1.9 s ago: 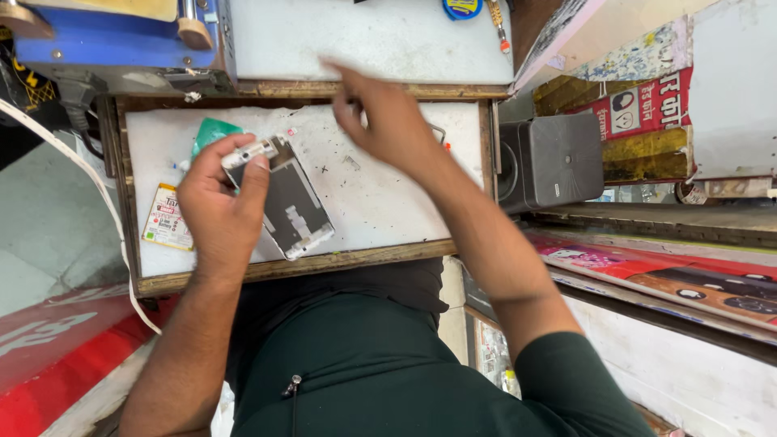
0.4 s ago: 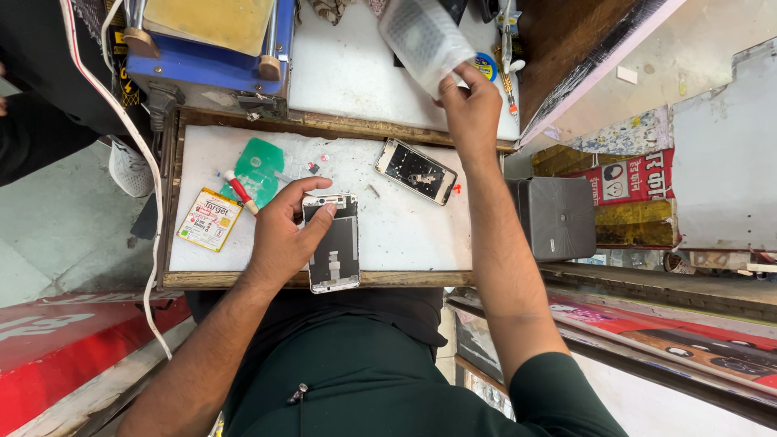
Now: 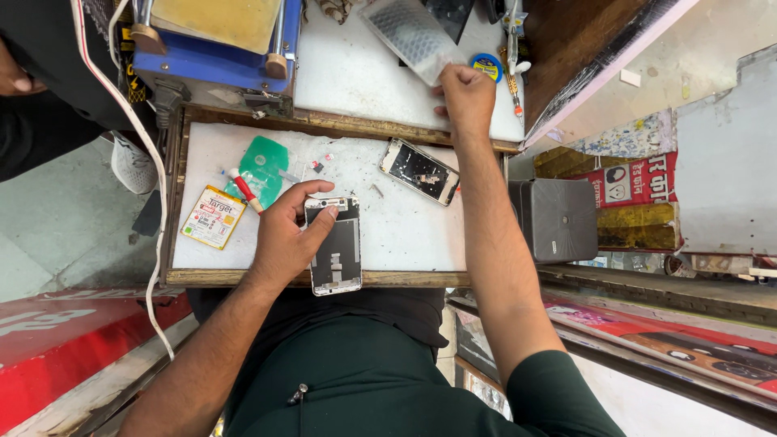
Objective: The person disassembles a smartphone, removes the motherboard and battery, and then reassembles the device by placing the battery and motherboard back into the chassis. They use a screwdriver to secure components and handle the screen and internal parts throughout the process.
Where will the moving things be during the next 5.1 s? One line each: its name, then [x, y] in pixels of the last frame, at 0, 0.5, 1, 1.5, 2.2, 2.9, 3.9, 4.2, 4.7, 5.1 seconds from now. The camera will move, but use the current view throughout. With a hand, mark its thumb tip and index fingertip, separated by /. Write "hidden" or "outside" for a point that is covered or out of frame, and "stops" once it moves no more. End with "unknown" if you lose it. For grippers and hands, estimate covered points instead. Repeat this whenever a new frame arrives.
phone mid-frame chassis: [334, 246] [338, 234] [345, 228] [336, 223] [355, 183] [359, 237] [356, 223] stops
white replacement phone screen: [414, 35] [407, 22] [433, 90] [423, 154] [490, 166] [414, 199] [290, 189] [309, 190] [361, 203] [380, 192]
bubble wrap pouch: [410, 33] [403, 21] [431, 85] [397, 149] [385, 82] [372, 101] stops
left hand: [335, 213]/[332, 189] [336, 205]/[334, 183] [341, 195]/[333, 154] [323, 184]/[327, 171] [338, 150]/[328, 123] [361, 218]/[364, 198] [252, 192]/[304, 183] [270, 193]/[325, 184] [364, 238]/[356, 185] [345, 259]/[352, 232]
right hand: [437, 47]/[429, 58] [409, 14]/[401, 13] [469, 108]/[464, 101] [480, 148]/[471, 145] [535, 164]/[543, 144] [462, 181]/[467, 155] [430, 211]/[419, 217] [426, 219]/[416, 232] [386, 221]/[378, 207] [410, 204]/[398, 198]

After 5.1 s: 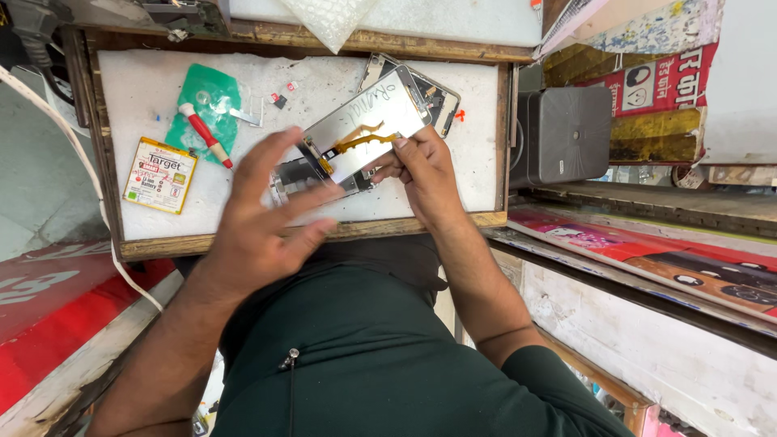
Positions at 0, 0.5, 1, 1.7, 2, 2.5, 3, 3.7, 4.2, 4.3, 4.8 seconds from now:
white replacement phone screen: [364, 125] [329, 152] [263, 126] [272, 135] [286, 131] [297, 144] [306, 145] [311, 74] outside outside [305, 3]
left hand: [328, 213]/[332, 184] [278, 153]/[333, 151] [219, 142]/[280, 123] [235, 153]/[283, 117] [261, 165]/[300, 111] [249, 146]/[313, 128] [264, 148]/[315, 129] [324, 120]/[304, 45] outside outside [310, 210]/[297, 154]
right hand: [400, 138]/[386, 131] [366, 144]/[351, 133] [367, 170]/[368, 127] [396, 157]/[393, 159] [398, 152]/[389, 155] [326, 210]/[321, 171] [318, 195]/[310, 153] [395, 171]/[389, 170] [389, 157]/[381, 150] [387, 156]/[381, 148] [358, 188]/[360, 138]

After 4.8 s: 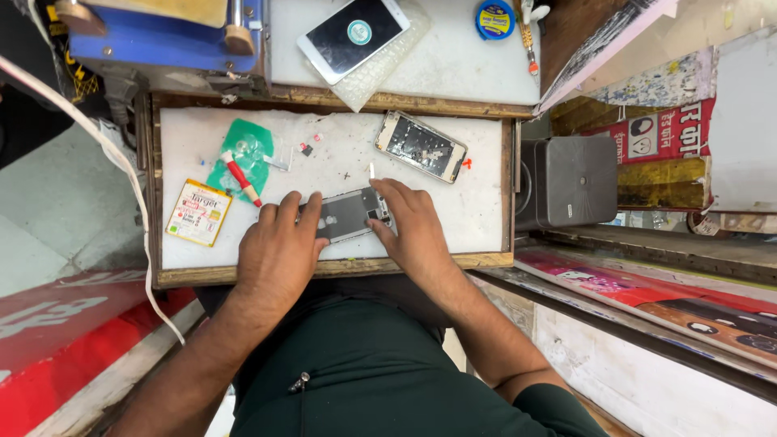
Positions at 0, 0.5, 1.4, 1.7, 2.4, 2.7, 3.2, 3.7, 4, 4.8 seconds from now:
phone mid-frame chassis: [344, 215] [354, 219] [368, 213] [368, 213] [368, 213] [368, 213] [368, 213] [373, 214] [373, 201] [379, 187]
left hand: [326, 246]/[317, 194] [327, 232]/[330, 214] [315, 229]/[311, 201] [326, 249]/[330, 200] [258, 193]/[242, 184] [254, 192]/[248, 182] [244, 189]/[232, 168] [345, 252]/[354, 210] [350, 241]/[339, 203] [366, 189]/[371, 152]
right hand: [371, 226]/[375, 181] [392, 221]/[391, 186] [424, 224]/[421, 229] [425, 211]/[417, 201] [418, 221]/[414, 212] [401, 233]/[397, 214] [463, 222]/[452, 226] [471, 220]/[458, 221] [430, 216]/[437, 193] [389, 204]/[392, 167]

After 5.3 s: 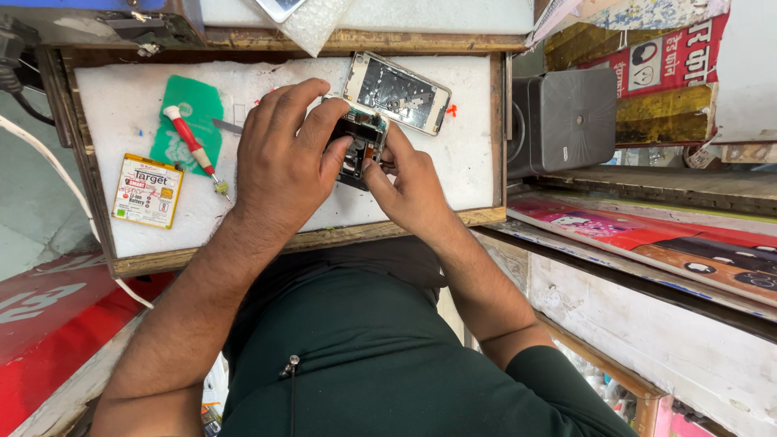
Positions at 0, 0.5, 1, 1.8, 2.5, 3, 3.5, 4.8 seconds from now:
phone mid-frame chassis: [354, 146] [368, 145] [372, 145] [351, 158] [343, 157] [354, 152] [347, 157] [348, 158]
left hand: [347, 141]/[340, 104] [356, 156]/[355, 113] [359, 172]/[357, 124] [339, 173]/[329, 127] [336, 165]/[319, 110] [326, 148]/[314, 97] [322, 156]/[319, 123] [332, 166]/[327, 146]
right hand: [369, 162]/[368, 114] [377, 147]/[399, 113] [383, 145]/[410, 114] [367, 154]/[382, 117] [364, 145]/[377, 111] [370, 144]/[380, 111] [364, 149]/[373, 120] [365, 154]/[373, 132]

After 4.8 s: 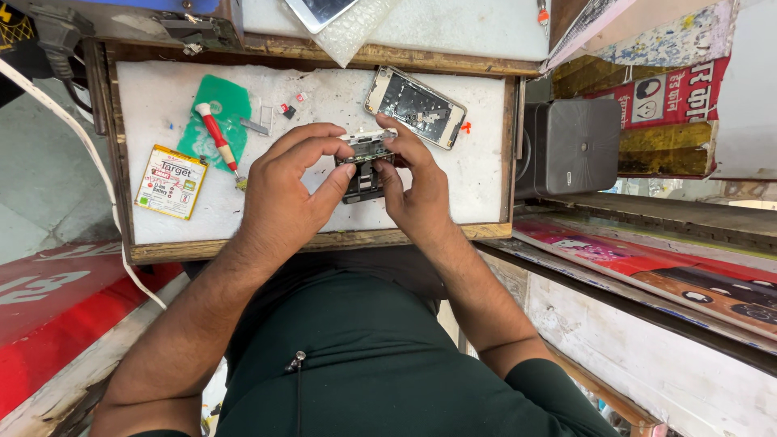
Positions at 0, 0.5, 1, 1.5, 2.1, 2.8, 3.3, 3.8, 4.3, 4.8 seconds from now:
phone mid-frame chassis: [365, 164] [372, 165] [425, 162] [425, 162] [441, 163] [455, 174] [457, 177] [460, 180] [456, 172] [456, 174]
left hand: [348, 171]/[345, 151] [361, 182]/[354, 158] [344, 200]/[343, 177] [332, 203]/[332, 185] [380, 209]/[383, 190] [385, 201]/[392, 187] [385, 199]/[395, 190] [384, 197]/[395, 188] [382, 195]/[394, 185] [377, 191]/[394, 188]
right hand: [378, 163]/[389, 142] [329, 182]/[395, 139] [453, 152]/[447, 85] [490, 128]/[438, 83] [518, 152]/[492, 89] [537, 191]/[524, 115] unknown

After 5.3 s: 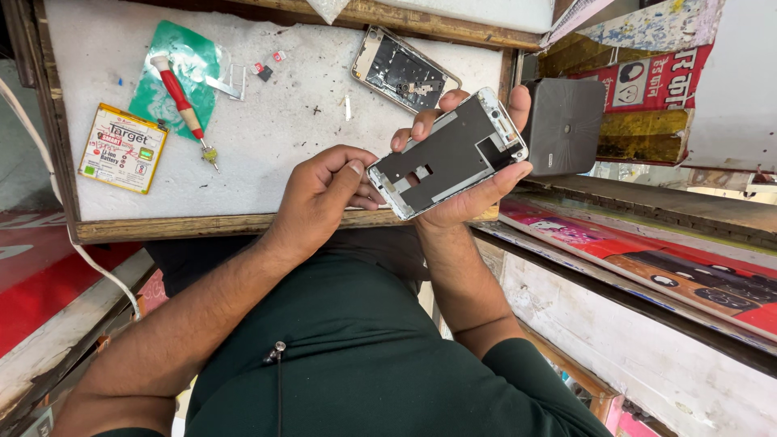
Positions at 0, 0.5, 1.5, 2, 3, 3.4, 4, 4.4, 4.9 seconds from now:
left hand: [361, 168]/[378, 167] [363, 171]/[379, 165] [370, 175]/[381, 162] [363, 170]/[374, 162] [353, 167]/[346, 168] [321, 193]/[315, 199] [364, 176]/[363, 171] [367, 169]/[364, 165] [366, 161]/[360, 164]
right hand: [530, 172]/[519, 95] [529, 173]/[519, 98] [533, 169]/[523, 94] [524, 172]/[514, 96] [506, 180]/[506, 98] [533, 156]/[522, 81] [522, 137]/[495, 73] [519, 140]/[494, 78] [515, 140]/[495, 76]

